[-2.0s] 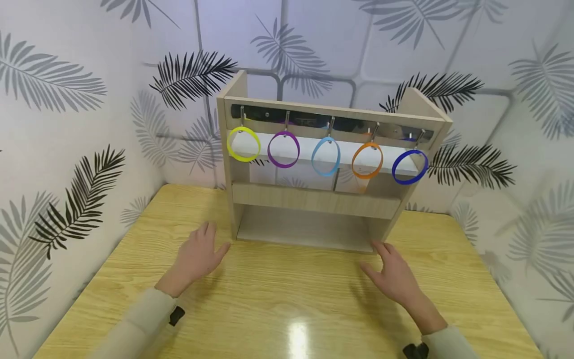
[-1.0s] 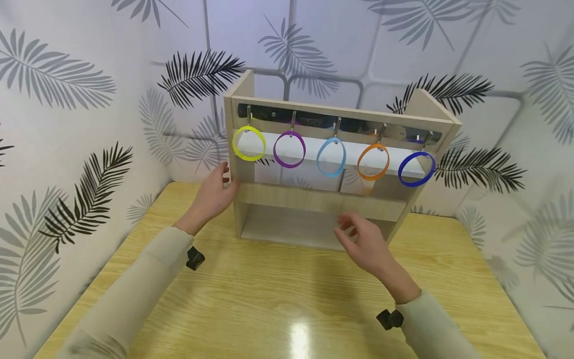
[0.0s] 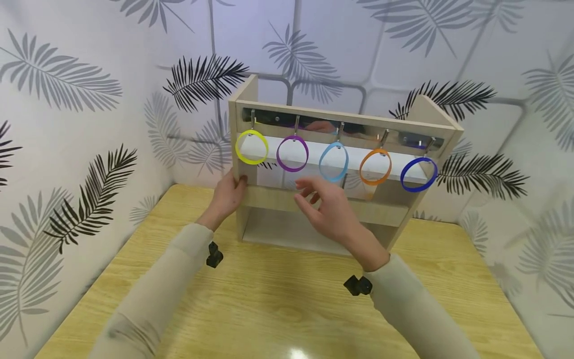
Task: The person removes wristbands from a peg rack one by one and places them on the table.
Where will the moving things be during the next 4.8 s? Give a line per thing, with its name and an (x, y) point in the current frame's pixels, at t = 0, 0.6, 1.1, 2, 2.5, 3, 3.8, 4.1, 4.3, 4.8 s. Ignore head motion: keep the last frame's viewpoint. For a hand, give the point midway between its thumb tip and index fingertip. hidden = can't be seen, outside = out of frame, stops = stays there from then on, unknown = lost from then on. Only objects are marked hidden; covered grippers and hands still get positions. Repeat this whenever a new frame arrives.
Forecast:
yellow wristband: (252, 148) (252, 148) (252, 148) (247, 148) (245, 149) (247, 152) (249, 151) (250, 151) (252, 151) (258, 160)
right hand: (296, 190) (279, 164) (272, 154) (263, 147) (261, 150) (263, 150) (267, 148) (268, 147) (269, 147) (277, 153)

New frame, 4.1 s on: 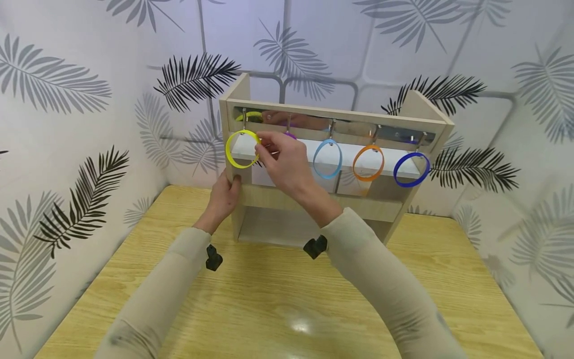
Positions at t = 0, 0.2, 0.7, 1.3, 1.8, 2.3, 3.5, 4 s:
yellow wristband: (243, 149) (245, 149) (251, 158) (275, 177) (282, 198) (285, 228) (277, 258) (274, 262)
right hand: (260, 144) (261, 144) (269, 150) (289, 167) (293, 189) (292, 215) (285, 239) (283, 243)

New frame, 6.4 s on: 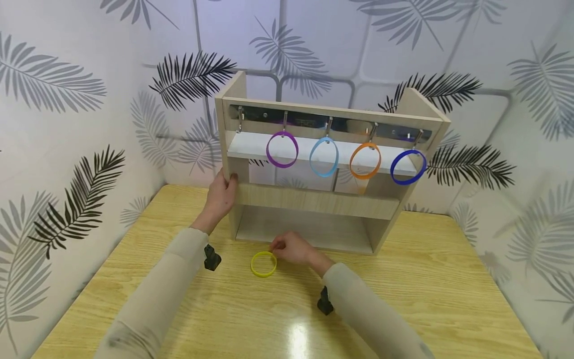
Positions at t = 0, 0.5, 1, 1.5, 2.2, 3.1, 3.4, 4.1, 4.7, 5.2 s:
right hand: (274, 245) (282, 240) (287, 237) (291, 228) (299, 203) (297, 158) (293, 149) (289, 144) stops

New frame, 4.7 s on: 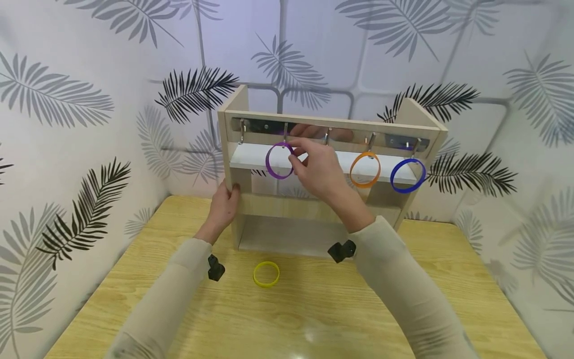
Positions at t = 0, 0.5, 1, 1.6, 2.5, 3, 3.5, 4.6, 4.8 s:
purple wristband: (280, 161) (278, 162) (277, 175) (289, 208) (298, 259) (299, 273) stops
right hand: (289, 154) (290, 153) (290, 163) (299, 195) (303, 241) (305, 254) stops

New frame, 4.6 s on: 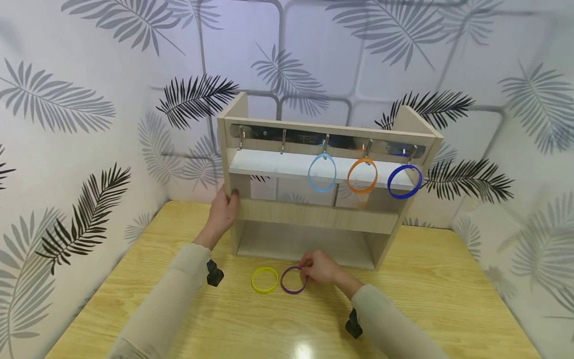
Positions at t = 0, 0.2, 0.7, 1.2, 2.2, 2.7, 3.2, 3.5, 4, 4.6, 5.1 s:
right hand: (301, 262) (301, 263) (304, 256) (308, 243) (313, 218) (324, 199) (333, 184) (335, 176) (335, 166) (330, 163) (329, 163)

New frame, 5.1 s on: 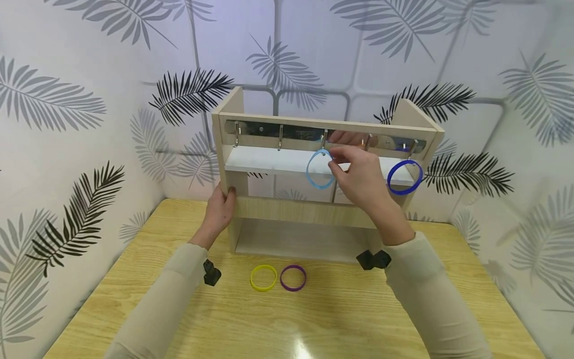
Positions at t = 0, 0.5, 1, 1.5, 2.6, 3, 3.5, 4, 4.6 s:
light blue wristband: (321, 169) (319, 169) (320, 169) (317, 172) (322, 205) (324, 222) (328, 243) (330, 261) (330, 273)
right hand: (328, 159) (326, 161) (326, 158) (325, 160) (327, 192) (328, 209) (329, 228) (331, 244) (332, 253)

